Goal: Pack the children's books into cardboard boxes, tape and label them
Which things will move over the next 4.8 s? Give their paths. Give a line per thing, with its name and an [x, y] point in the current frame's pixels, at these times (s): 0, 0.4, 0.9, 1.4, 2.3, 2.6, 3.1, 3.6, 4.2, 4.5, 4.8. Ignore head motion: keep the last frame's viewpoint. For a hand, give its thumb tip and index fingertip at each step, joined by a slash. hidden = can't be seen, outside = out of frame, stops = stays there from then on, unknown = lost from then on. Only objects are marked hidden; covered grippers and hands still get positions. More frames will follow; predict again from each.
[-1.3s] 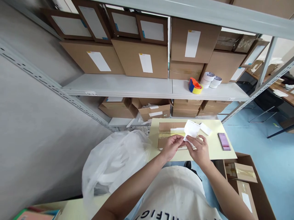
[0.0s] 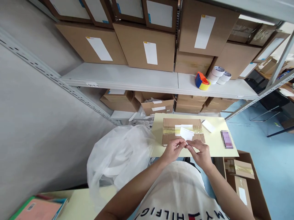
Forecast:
white adhesive label: [187, 134] [190, 132] [190, 144] [194, 141] [185, 125] [191, 122] [176, 122] [175, 125] [186, 135] [185, 129] [184, 129]
white label backing paper: hidden hidden [184, 137] [181, 142] [141, 139] [141, 120] [151, 121] [160, 121] stops
left hand: [188, 142]/[186, 147] [189, 145]/[188, 150] [185, 144]/[180, 147] [181, 134]/[176, 137] [139, 129]/[136, 135] [138, 115]/[138, 116] [158, 122]/[154, 112] [166, 127]/[165, 129] [179, 134]/[175, 136] [177, 129]/[173, 129] [176, 130]/[173, 129]
right hand: [187, 145]/[184, 144] [190, 146]/[186, 147] [198, 143]/[196, 148] [203, 145]/[200, 148] [198, 125]/[197, 127] [193, 125]/[193, 127] [182, 124]/[182, 128] [179, 131]/[179, 125] [194, 134]/[193, 136] [191, 128]/[190, 129] [191, 128]/[190, 130]

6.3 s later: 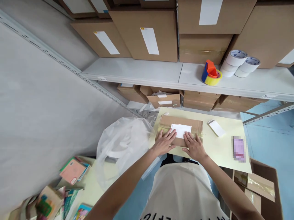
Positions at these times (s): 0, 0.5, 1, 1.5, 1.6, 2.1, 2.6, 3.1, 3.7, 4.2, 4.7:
white adhesive label: [181, 131] [180, 130] [181, 131] [180, 133] [179, 136] [207, 169] outside outside hidden hidden hidden
flat taped cardboard box: [180, 131] [180, 131] [180, 131] [177, 134] [176, 136] [207, 167] outside outside outside hidden hidden
left hand: [176, 144]/[178, 133] [176, 138]/[178, 128] [168, 142]/[171, 132] [169, 131]/[163, 122] [168, 131]/[163, 123] [193, 151]/[189, 134] [283, 214]/[273, 194] outside [232, 175]/[224, 165] unknown
right hand: [182, 147]/[182, 135] [181, 139]/[182, 128] [184, 144]/[186, 134] [198, 140]/[199, 137] [199, 142]/[200, 140] [242, 199]/[244, 184] outside outside [255, 192]/[254, 185] [198, 166]/[196, 161] [169, 174]/[170, 169]

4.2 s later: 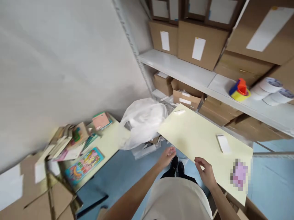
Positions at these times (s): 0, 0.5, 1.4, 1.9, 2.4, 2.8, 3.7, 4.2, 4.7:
white and pink book with fruit cover: [73, 151] [73, 151] [73, 151] [73, 151] [63, 158] [80, 146] [42, 163] [89, 154] [157, 142]
right hand: [196, 164]/[195, 161] [170, 156]/[170, 155] [76, 171]/[87, 165] [72, 159]/[78, 155] [71, 156]/[76, 156] [78, 151]/[86, 149] [35, 188]/[52, 170] [101, 152]/[120, 136] [170, 147]/[174, 144]

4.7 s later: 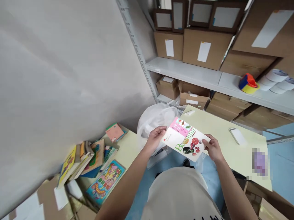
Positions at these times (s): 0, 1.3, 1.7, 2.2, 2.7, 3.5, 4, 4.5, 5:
white and pink book with fruit cover: [186, 139] [214, 125] [222, 123] [221, 120] [221, 122] [220, 120] [225, 123] [229, 118] [228, 119]
left hand: [165, 131]/[166, 129] [199, 129]/[199, 129] [206, 124]/[206, 125] [205, 123]/[207, 125] [206, 122]/[205, 126] [204, 128]/[203, 128] [207, 127]/[206, 128] [213, 120]/[212, 122] [215, 117]/[212, 118]
right hand: [202, 140]/[202, 139] [229, 120]/[232, 119] [236, 120]/[238, 113] [230, 112]/[229, 114] [238, 117]/[236, 115] [238, 113]/[236, 111] [243, 113]/[240, 109] [238, 107]/[237, 109] [244, 114]/[238, 112]

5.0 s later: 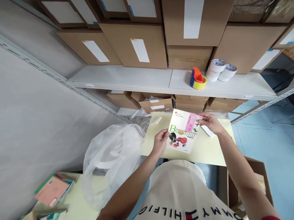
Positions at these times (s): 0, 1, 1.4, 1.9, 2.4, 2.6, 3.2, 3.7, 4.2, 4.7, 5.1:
white and pink book with fruit cover: [184, 131] [188, 132] [176, 134] [163, 130] [162, 128] [162, 126] [162, 125] [158, 123] stops
orange and blue tape dispenser: [198, 79] [198, 79] [198, 79] [198, 79] [198, 79] [198, 79] [198, 79] [198, 79] [198, 79] [196, 79] [203, 100]
left hand: [171, 132]/[171, 131] [176, 142]/[174, 134] [163, 142]/[164, 136] unknown
right hand: [196, 121]/[193, 116] [197, 139]/[194, 132] [178, 137]/[178, 134] [163, 131]/[165, 130] [165, 130]/[165, 127] [165, 130]/[165, 128] [166, 132]/[167, 126] [170, 131]/[173, 127] [202, 99]/[208, 95] [200, 79]/[200, 77] [207, 111]/[211, 103]

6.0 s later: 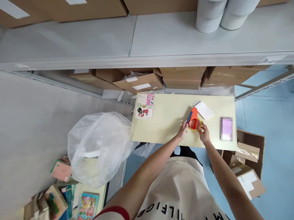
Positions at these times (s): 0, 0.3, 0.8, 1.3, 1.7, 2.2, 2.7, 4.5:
orange and blue tape dispenser: [194, 120] [195, 120] [192, 120] [192, 126] stops
white foam wrapping sheet: [100, 147] [100, 147] [100, 147] [110, 141] [106, 144] [90, 154] [90, 158] [78, 178]
left hand: [188, 122]/[188, 119] [187, 122]/[188, 120] [159, 135]/[159, 130] [89, 160]/[88, 158] [74, 168]/[79, 166] [28, 194]/[36, 176] [51, 189]/[23, 179] outside/[38, 162]
right hand: [198, 128]/[200, 121] [198, 127]/[201, 121] [188, 129]/[188, 124] [109, 155]/[105, 154] [100, 157]/[92, 154] [60, 188]/[51, 170] [45, 184]/[56, 180] [70, 174]/[80, 166]

